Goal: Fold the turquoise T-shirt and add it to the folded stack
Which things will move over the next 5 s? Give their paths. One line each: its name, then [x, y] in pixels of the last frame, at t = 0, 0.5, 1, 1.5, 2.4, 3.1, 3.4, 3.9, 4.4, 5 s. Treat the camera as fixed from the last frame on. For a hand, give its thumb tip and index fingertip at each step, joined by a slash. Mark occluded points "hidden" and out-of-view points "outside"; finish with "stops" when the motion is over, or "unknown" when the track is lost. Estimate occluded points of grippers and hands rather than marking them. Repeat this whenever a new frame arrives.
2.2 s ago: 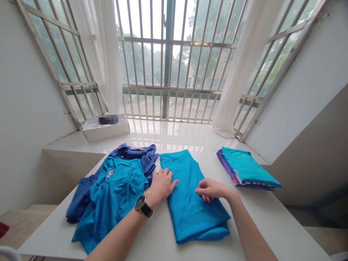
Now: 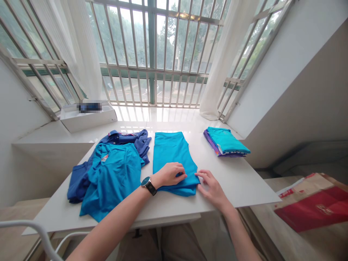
left hand: [187, 176]/[184, 178] [191, 186]/[184, 177] [181, 167]/[178, 171] [177, 171]/[186, 171] [178, 180]/[177, 181] [178, 179]/[182, 174] [178, 179]/[183, 170] [170, 181]/[177, 170] [166, 185]/[174, 183] [165, 187]/[167, 188]
right hand: [200, 185]/[194, 176] [197, 172]/[196, 171] [185, 199]/[182, 185] [187, 180]/[187, 182] [184, 184]/[183, 176] [183, 176]/[184, 178] [186, 177]/[186, 176] [189, 175]/[195, 160] [198, 183]/[191, 184] [201, 185]/[198, 187]

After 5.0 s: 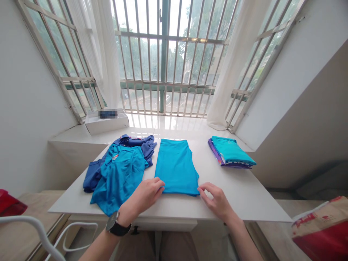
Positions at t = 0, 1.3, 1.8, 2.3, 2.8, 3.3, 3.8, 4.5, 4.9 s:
turquoise T-shirt with white logo: [177, 167] [177, 187] [177, 164] [174, 166] [174, 161] [181, 160] [177, 156] stops
left hand: [164, 188]/[166, 189] [152, 224]/[173, 209] [166, 192]/[173, 178] [189, 186]/[191, 178] [190, 195]/[195, 180] [188, 190]/[191, 173] [186, 179]/[186, 169] [187, 184]/[188, 167] [188, 185]/[188, 168]
right hand: [199, 189]/[196, 192] [202, 225]/[185, 208] [186, 191]/[182, 178] [180, 151]/[177, 151] [179, 153]/[181, 146] [179, 147]/[180, 141] [172, 146]/[175, 141] [172, 145]/[176, 141] [175, 144]/[176, 141]

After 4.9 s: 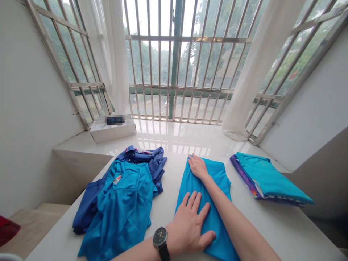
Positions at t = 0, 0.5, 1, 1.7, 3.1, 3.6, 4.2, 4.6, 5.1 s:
left hand: [216, 237]/[211, 204] [216, 239]/[212, 205] [218, 242]/[212, 205] outside/[231, 238] outside/[234, 233] outside/[237, 242] [225, 256]/[229, 233] outside/[231, 235] [226, 251]/[230, 227]
right hand: [189, 160]/[189, 155] [184, 162]/[188, 155] [205, 165]/[207, 159] [205, 168]/[211, 161] [200, 168]/[200, 159] [198, 165]/[200, 157] [198, 167]/[199, 158] [205, 159]/[208, 154] [228, 165]/[222, 163]

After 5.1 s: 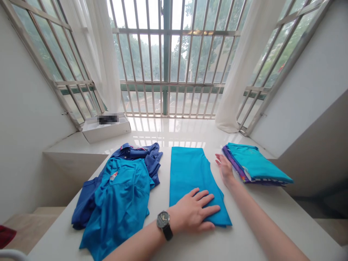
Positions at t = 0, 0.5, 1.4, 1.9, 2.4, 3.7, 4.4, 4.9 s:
turquoise T-shirt with white logo: [195, 186] [195, 184] [192, 176] [195, 174] [194, 172] stops
left hand: [218, 229]/[221, 208] [206, 224]/[205, 209] [196, 200]/[199, 199] [184, 198]/[191, 188] [178, 175]/[177, 177] [171, 172]/[168, 177] [175, 174]/[175, 174] [177, 173]/[173, 175]
right hand: [221, 155]/[215, 154] [217, 159]/[209, 158] [202, 215]/[199, 200] [203, 190]/[204, 191] [203, 176]/[209, 181] [205, 174]/[211, 180] stops

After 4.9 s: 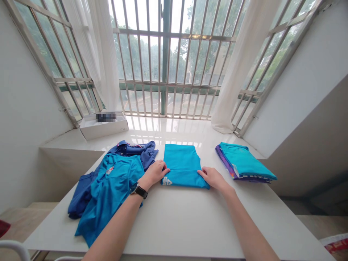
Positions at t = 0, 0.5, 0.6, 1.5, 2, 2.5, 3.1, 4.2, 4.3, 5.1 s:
left hand: [170, 169]/[167, 171] [170, 169]/[169, 171] [171, 169]/[169, 171] [168, 167]/[166, 169] [170, 168]/[169, 169] [170, 170]/[168, 171] [169, 167]/[168, 168] [185, 182]/[184, 169] [185, 182]/[184, 169] [170, 173]/[169, 164]
right hand: [198, 171]/[202, 177] [196, 172]/[196, 173] [197, 171]/[197, 173] [198, 169]/[198, 172] [198, 169]/[198, 172] [198, 169]/[199, 172] [198, 169]/[198, 172] [204, 161]/[202, 162] [198, 164]/[197, 160] [188, 175]/[190, 165]

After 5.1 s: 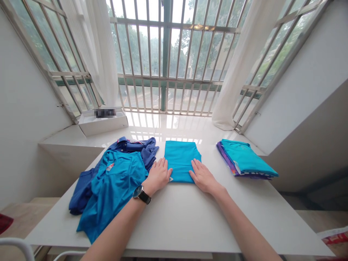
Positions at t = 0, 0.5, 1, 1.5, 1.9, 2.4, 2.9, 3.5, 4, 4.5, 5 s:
turquoise T-shirt with white logo: [183, 162] [184, 163] [183, 167] [185, 168] [186, 168] [186, 168] [185, 180] [186, 192] [188, 197] stops
left hand: [171, 169]/[170, 161] [170, 168]/[173, 167] [193, 193]/[192, 183] [177, 174]/[176, 163] [167, 169]/[163, 162] [166, 171]/[163, 161] [161, 164]/[164, 156] [167, 159]/[164, 158] [172, 182]/[178, 180] [168, 188]/[174, 187] [164, 190]/[171, 190]
right hand: [189, 172]/[191, 162] [177, 186]/[175, 183] [200, 169]/[204, 176] [199, 168]/[200, 168] [197, 172]/[197, 169] [193, 174]/[193, 171] [186, 192]/[183, 191] [188, 188]/[179, 186] [191, 172]/[191, 174] [194, 171]/[185, 165] [200, 172]/[191, 170]

